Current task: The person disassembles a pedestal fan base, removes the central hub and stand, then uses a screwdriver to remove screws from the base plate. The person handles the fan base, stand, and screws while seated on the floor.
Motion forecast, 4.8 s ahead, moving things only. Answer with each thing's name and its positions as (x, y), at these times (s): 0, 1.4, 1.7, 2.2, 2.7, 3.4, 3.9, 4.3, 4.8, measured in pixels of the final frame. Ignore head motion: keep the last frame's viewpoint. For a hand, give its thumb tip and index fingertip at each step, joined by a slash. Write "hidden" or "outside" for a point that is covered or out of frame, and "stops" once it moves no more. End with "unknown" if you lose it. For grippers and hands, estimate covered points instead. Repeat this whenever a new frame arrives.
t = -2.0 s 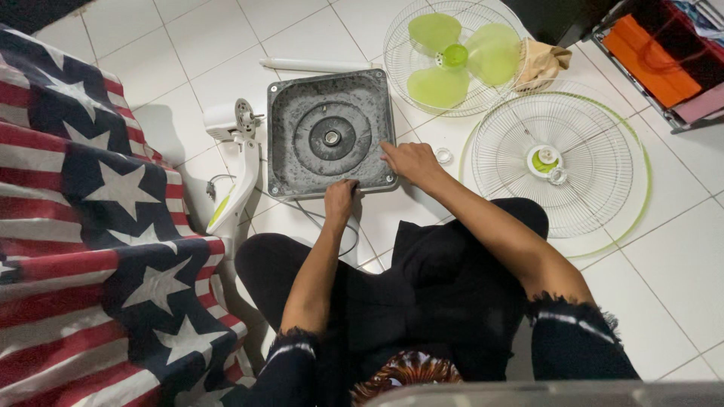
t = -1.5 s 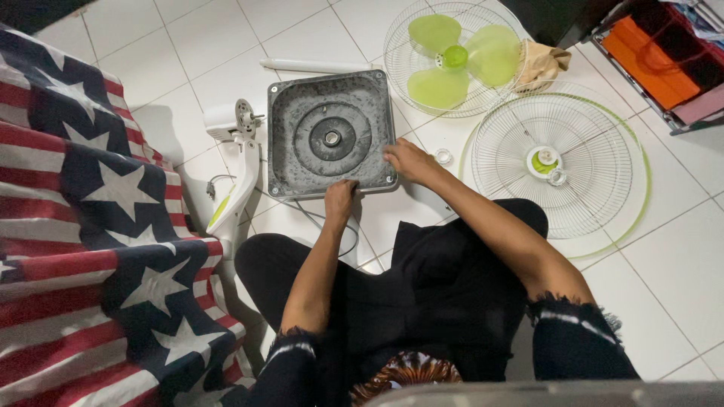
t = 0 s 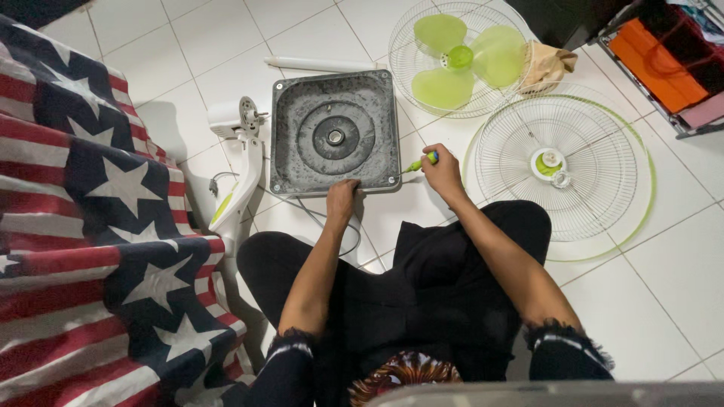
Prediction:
green-handled screwdriver: (421, 163) (408, 194) (431, 188) (422, 192) (424, 191) (416, 184) (414, 182) (423, 208) (425, 213)
left hand: (357, 189)/(359, 179) (345, 167)/(353, 161) (331, 176)/(340, 176) (337, 183)/(347, 178) (342, 188)/(351, 184) (377, 194)/(373, 183) stops
right hand: (423, 156)/(425, 151) (428, 199)/(422, 193) (439, 191)/(439, 184) (431, 195)/(432, 189) (435, 194)/(435, 188) (423, 179)/(424, 179) (417, 180)/(419, 176) (415, 181)/(415, 176) (401, 189)/(392, 181)

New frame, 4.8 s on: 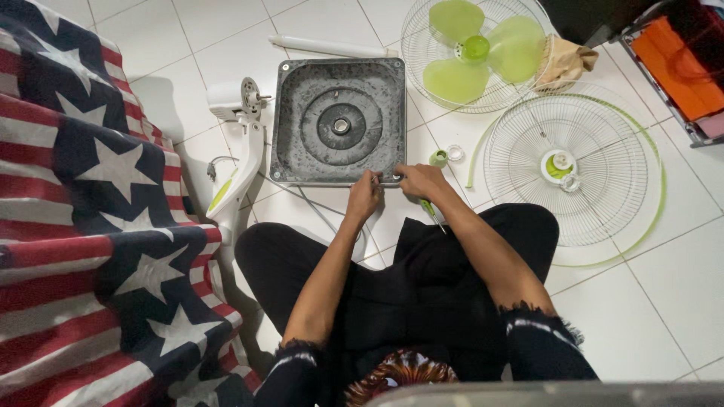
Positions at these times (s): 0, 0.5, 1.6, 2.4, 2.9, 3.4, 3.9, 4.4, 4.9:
green-handled screwdriver: (429, 209) (429, 200) (427, 202) (413, 211) (411, 210) (402, 220) (399, 226) (427, 223) (520, 203)
small rubber foot with screw: (396, 175) (395, 176) (393, 173) (395, 182) (386, 177) (379, 187) (383, 184) (398, 185) (509, 157)
left hand: (377, 185)/(377, 175) (377, 184)/(375, 179) (392, 180)/(385, 176) (392, 182)/(378, 180) (376, 185)/(385, 185) (374, 187)/(376, 190) (358, 180)/(360, 178) (390, 180)/(396, 179) (431, 180)/(429, 175)
right hand: (405, 183)/(397, 174) (402, 178)/(396, 172) (402, 181)/(396, 169) (400, 180)/(400, 180) (395, 176)/(394, 174) (386, 185)/(386, 185) (382, 186)/(384, 186) (402, 187)/(402, 184) (507, 154)/(508, 156)

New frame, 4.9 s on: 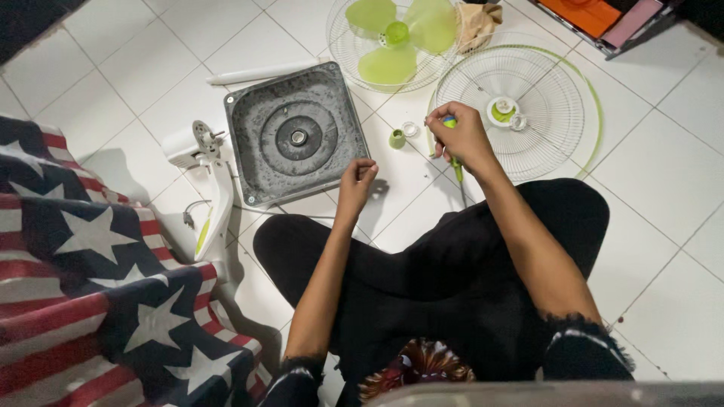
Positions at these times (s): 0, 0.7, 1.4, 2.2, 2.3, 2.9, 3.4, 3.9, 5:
green-handled screwdriver: (456, 162) (449, 161) (460, 175) (471, 189) (466, 187) (447, 138) (455, 161) (430, 158) (393, 144)
small rubber foot with screw: (428, 122) hidden hidden hidden hidden (436, 175) hidden hidden hidden
left hand: (376, 166)/(374, 162) (414, 198)/(414, 189) (398, 196)/(395, 187) (392, 195)/(388, 186) (391, 195)/(386, 187) (330, 183)/(323, 172) (347, 192)/(335, 169) (305, 211)/(279, 195) (353, 193)/(350, 166)
right hand: (429, 121)/(432, 123) (441, 160)/(444, 162) (432, 173)/(438, 173) (430, 167)/(428, 168) (430, 162)/(428, 164) (434, 141)/(440, 134) (423, 139)/(428, 136) (426, 143)/(423, 130) (391, 139)/(397, 130)

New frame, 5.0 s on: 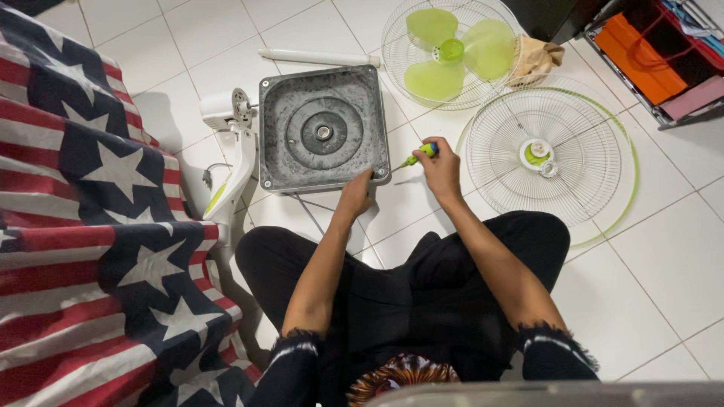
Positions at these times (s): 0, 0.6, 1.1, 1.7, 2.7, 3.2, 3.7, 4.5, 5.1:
green-handled screwdriver: (415, 157) (401, 150) (398, 151) (398, 149) (400, 149) (401, 150) (396, 148) hidden hidden
left hand: (366, 193)/(370, 167) (355, 185)/(357, 166) (353, 187)/(356, 167) (352, 187)/(355, 168) (356, 186)/(357, 167) (356, 187)/(357, 166) (353, 186)/(357, 166) (348, 179)/(349, 176) (348, 179)/(350, 175)
right hand: (415, 152)/(424, 145) (395, 149)/(407, 141) (390, 151)/(401, 141) (390, 145)/(407, 139) (392, 146)/(408, 138) (394, 147)/(407, 139) (388, 150)/(400, 141) (381, 149)/(383, 148) (369, 149)/(378, 139)

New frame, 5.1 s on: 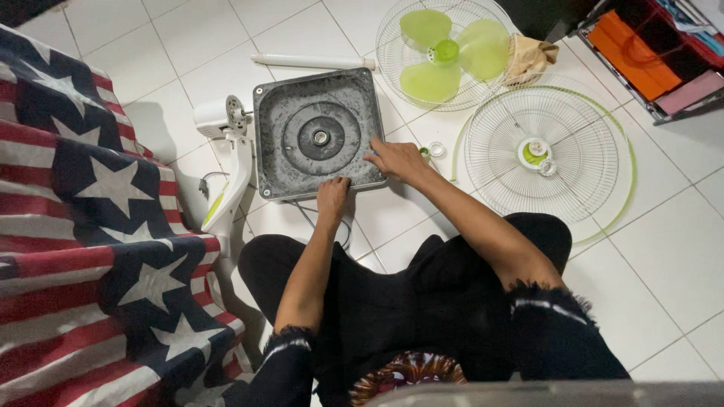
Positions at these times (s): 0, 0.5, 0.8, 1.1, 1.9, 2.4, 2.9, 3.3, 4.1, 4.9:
left hand: (346, 186)/(348, 182) (345, 186)/(347, 182) (346, 186)/(347, 182) (346, 186)/(346, 183) (347, 186)/(347, 182) (347, 185)/(348, 181) (347, 184)/(347, 180) (347, 185)/(348, 181) (372, 164)/(367, 140) (393, 152)/(374, 146)
right hand: (367, 157)/(376, 146) (373, 155)/(385, 148) (377, 155)/(374, 146) (372, 154)/(388, 146) (374, 153)/(379, 141) (377, 154)/(379, 152) (373, 155)/(371, 140) (369, 150)/(386, 144) (377, 156)/(383, 140) (380, 165)/(386, 151)

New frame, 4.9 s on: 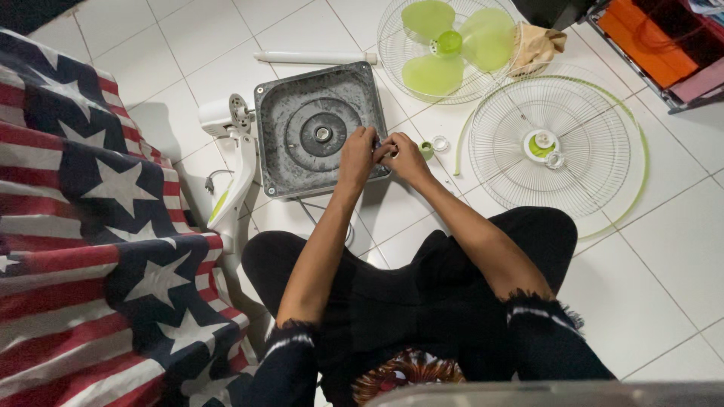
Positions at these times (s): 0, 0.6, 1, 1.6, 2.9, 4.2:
left hand: (393, 147)/(373, 141) (343, 177)/(343, 168) (343, 181)/(342, 176) stops
right hand: (381, 160)/(387, 146) (384, 153)/(389, 139) (367, 145)/(382, 144) (375, 146)/(386, 141) (378, 153)/(378, 140) (373, 148)/(386, 143)

